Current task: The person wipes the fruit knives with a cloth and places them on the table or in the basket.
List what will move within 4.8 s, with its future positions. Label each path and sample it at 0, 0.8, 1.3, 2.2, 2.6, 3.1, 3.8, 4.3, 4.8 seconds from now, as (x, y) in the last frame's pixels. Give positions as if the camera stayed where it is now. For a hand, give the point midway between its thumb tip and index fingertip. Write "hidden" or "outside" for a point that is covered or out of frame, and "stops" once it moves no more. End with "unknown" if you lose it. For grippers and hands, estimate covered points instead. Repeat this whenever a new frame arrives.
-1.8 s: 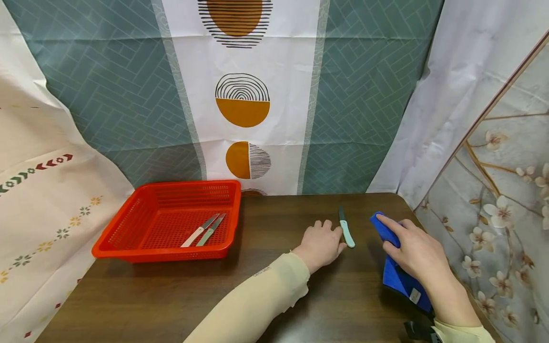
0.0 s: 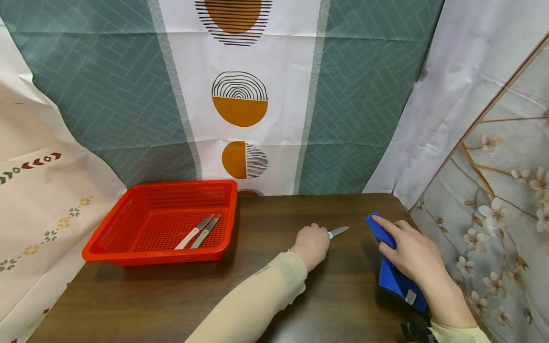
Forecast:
fruit knife with mint handle: (330, 234) (299, 225) (275, 225) (256, 228) stops
blue cloth: (390, 265) (366, 258) (347, 253) (314, 249) (302, 252) (293, 254) (290, 256) (295, 253) (301, 250)
left hand: (318, 243) (286, 232) (268, 232) (249, 236) stops
right hand: (375, 230) (350, 223) (331, 219) (297, 215) (283, 220) (273, 224) (270, 228) (276, 223) (284, 217)

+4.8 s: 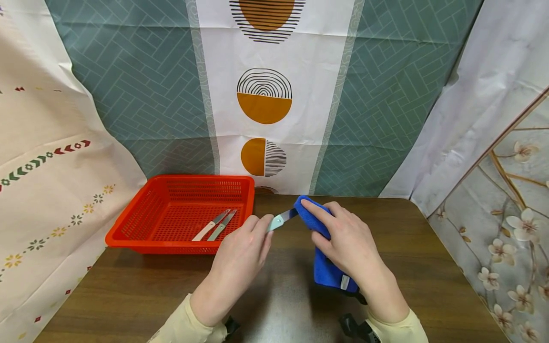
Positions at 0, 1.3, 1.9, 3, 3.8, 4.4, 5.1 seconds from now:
blue cloth: (323, 249) (324, 250) (311, 255) (316, 252) (325, 248) (334, 244) (312, 253)
right hand: (307, 216) (307, 216) (289, 227) (297, 221) (309, 214) (318, 210) (291, 225)

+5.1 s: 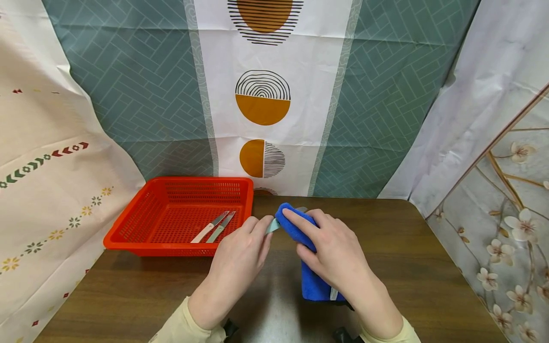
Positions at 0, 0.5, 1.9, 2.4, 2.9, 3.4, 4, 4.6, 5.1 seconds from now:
blue cloth: (311, 254) (311, 254) (331, 246) (326, 248) (311, 254) (312, 253) (320, 250) (333, 246) (334, 244)
right hand: (290, 227) (290, 226) (316, 212) (308, 215) (290, 226) (293, 224) (303, 219) (317, 212) (320, 209)

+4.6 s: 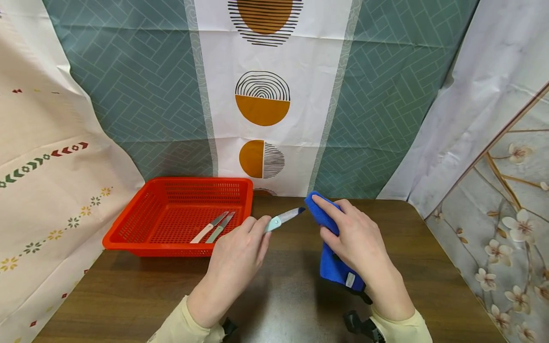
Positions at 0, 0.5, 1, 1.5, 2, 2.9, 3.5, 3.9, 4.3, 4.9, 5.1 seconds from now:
blue cloth: (332, 246) (334, 244) (332, 244) (331, 244) (324, 248) (307, 258) (313, 252) (319, 249) (322, 246) (334, 242) (330, 244)
right hand: (317, 212) (320, 209) (318, 210) (316, 210) (307, 215) (284, 230) (293, 222) (301, 218) (306, 215) (319, 208) (314, 211)

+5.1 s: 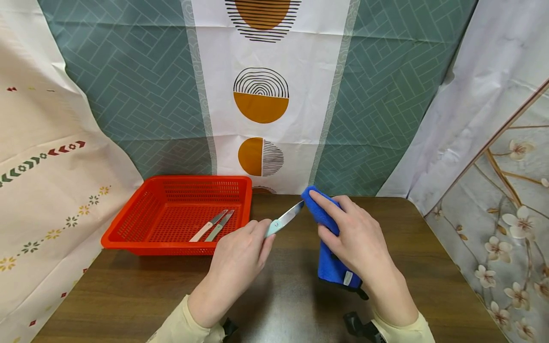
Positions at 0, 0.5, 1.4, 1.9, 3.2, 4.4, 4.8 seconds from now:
blue cloth: (329, 242) (309, 254) (310, 252) (316, 249) (327, 243) (309, 254) (314, 251)
right hand: (313, 209) (288, 225) (289, 224) (297, 218) (311, 210) (288, 226) (294, 221)

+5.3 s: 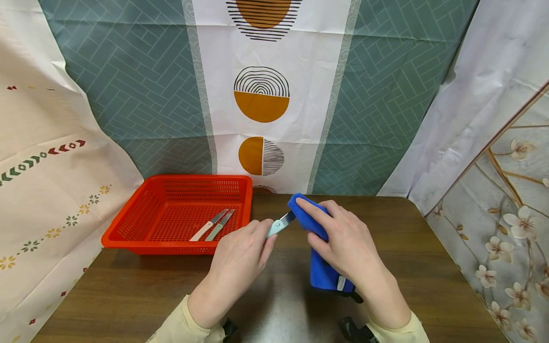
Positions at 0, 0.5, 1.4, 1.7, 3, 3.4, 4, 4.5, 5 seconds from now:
fruit knife with mint handle: (278, 226) (278, 226) (251, 224) (236, 218) (224, 218) (227, 218) (228, 226) (229, 226) (224, 231)
blue cloth: (320, 247) (325, 244) (337, 245) (343, 251) (348, 258) (347, 257) (345, 257) (346, 259) (347, 261)
left hand: (271, 236) (271, 237) (243, 235) (226, 228) (217, 222) (219, 222) (219, 236) (218, 237) (222, 218)
right hand: (302, 216) (310, 212) (320, 212) (326, 218) (331, 228) (331, 227) (329, 228) (329, 231) (328, 237)

